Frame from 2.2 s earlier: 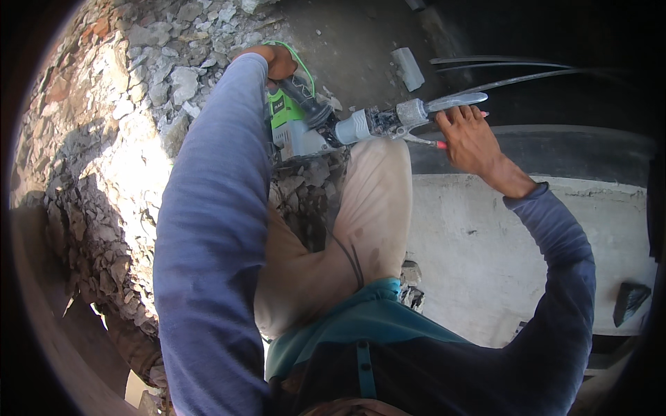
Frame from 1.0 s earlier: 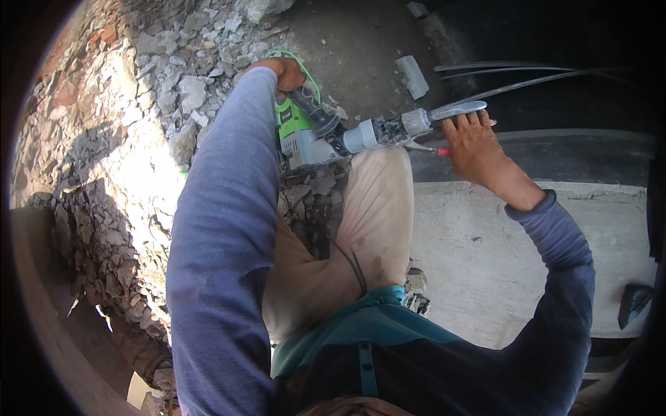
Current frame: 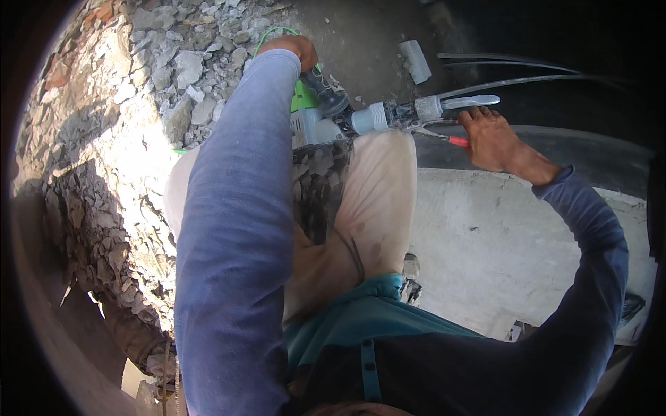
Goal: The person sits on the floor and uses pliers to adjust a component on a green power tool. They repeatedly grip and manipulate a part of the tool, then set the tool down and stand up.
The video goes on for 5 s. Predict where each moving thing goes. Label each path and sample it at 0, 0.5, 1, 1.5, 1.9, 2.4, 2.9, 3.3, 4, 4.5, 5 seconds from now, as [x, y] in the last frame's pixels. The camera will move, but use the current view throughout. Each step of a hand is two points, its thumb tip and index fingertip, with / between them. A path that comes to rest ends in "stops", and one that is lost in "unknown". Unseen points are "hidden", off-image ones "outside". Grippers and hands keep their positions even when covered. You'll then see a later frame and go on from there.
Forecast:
green and grey demolition hammer: [333, 126] [332, 124] [332, 122] [334, 123] [332, 124] [322, 123] [302, 111] [298, 108] [328, 106] [282, 114] [251, 144]
red-handled pliers: [443, 131] [439, 143] [439, 131] [442, 129] [444, 135] [426, 163] [407, 170] hidden hidden hidden hidden
left hand: [299, 60]/[295, 61] [292, 65]/[286, 63] [292, 62]/[288, 61] [292, 61]/[293, 62] [295, 62]/[292, 62] [294, 55]/[281, 59] [242, 49]/[233, 69] [235, 55]/[224, 71] [266, 39]/[244, 64] [282, 38]/[241, 44] [243, 98]/[222, 99]
right hand: [472, 141]/[466, 118] [467, 158]/[461, 137] [472, 141]/[461, 110] [469, 140]/[464, 115] [470, 149]/[466, 126] [452, 190]/[433, 166] [403, 184]/[392, 173] [374, 153]/[364, 154] [327, 117]/[339, 105] [315, 103]/[303, 103] [270, 146]/[275, 127]

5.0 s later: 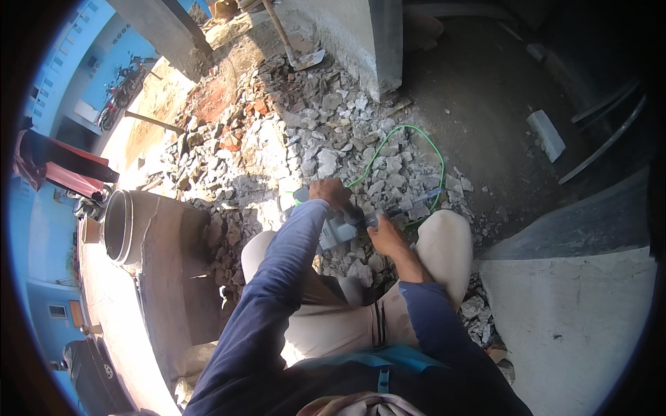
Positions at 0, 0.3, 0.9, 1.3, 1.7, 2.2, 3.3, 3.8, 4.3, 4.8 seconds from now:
green and grey demolition hammer: [351, 226] [352, 228] [358, 221] [356, 222] [354, 217] [335, 205] [333, 214] stops
left hand: [348, 192]/[337, 191] [363, 191]/[354, 189] [375, 156]/[364, 151] [365, 159]/[358, 156] [376, 158]/[369, 153] [365, 257]/[363, 252] [403, 244]/[391, 241] [457, 345]/[443, 328] [431, 326]/[435, 317] [458, 336]/[545, 264]
right hand: [368, 230]/[379, 216] [372, 247]/[375, 237] [374, 248]/[376, 243] [371, 252]/[373, 246] [374, 258]/[373, 253] [345, 294]/[350, 297] outside outside unknown

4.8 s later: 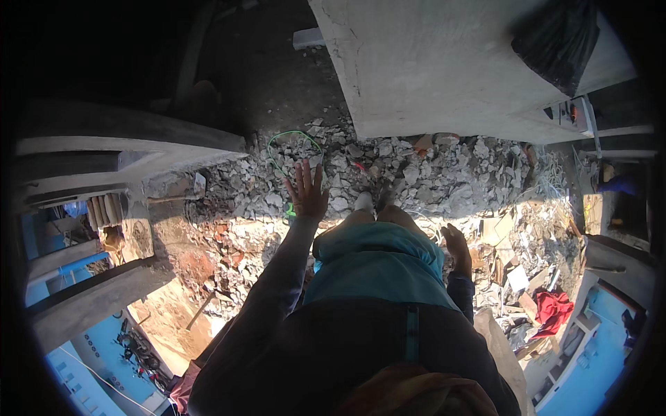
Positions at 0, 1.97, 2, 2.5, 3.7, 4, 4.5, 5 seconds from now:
left hand: [327, 191]/[318, 167] [376, 181]/[372, 181] [384, 179]/[380, 179] [478, 160]/[468, 162] [531, 155]/[523, 155] [541, 160]/[534, 160] [551, 180]/[543, 177] [581, 184]/[576, 184]
right hand: [443, 227]/[447, 222] [405, 285]/[402, 285] [408, 283]/[404, 283] [507, 277]/[502, 275] [550, 242]/[546, 242] [563, 253]/[559, 252] [534, 247]/[529, 248] [594, 244]/[592, 243]

